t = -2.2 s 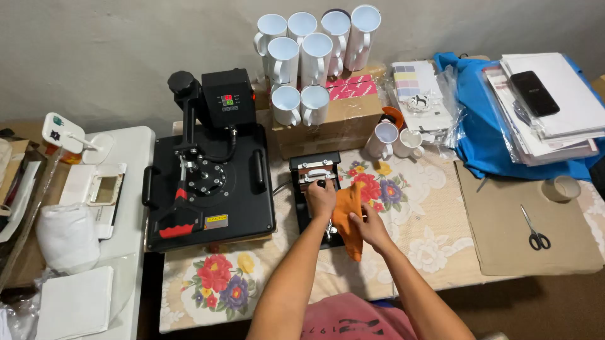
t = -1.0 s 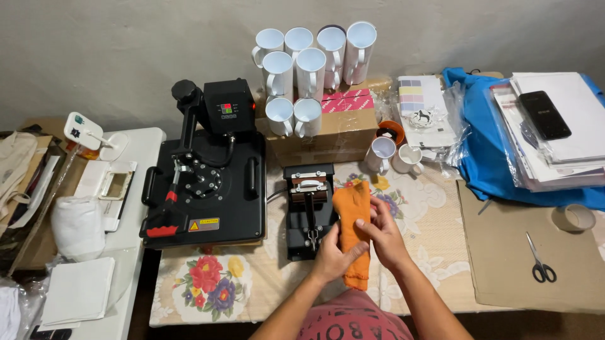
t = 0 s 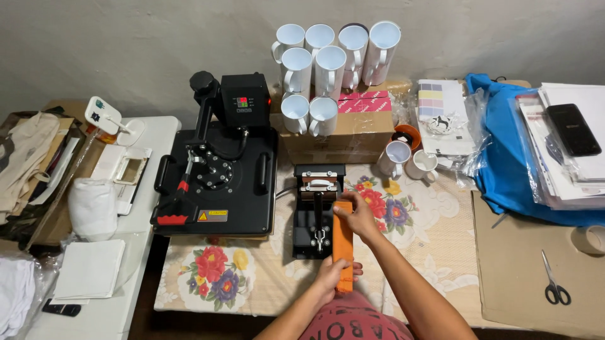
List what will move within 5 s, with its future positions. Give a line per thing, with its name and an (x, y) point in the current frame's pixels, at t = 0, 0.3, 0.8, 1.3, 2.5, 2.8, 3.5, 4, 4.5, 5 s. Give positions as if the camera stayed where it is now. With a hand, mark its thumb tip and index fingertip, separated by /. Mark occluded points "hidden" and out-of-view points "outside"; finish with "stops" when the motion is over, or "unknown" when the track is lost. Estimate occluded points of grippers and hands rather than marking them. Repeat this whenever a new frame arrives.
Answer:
orange cloth glove: (342, 246) (339, 248) (342, 276) (340, 272) stops
left hand: (349, 263)/(354, 261) (345, 260)/(353, 266) (341, 271)/(349, 273) (319, 210)/(301, 198) (321, 189)/(324, 198) stops
right hand: (333, 207)/(340, 196) (328, 257)/(328, 220) (318, 263)/(325, 220) (327, 238)/(327, 224) (331, 248)/(327, 230) stops

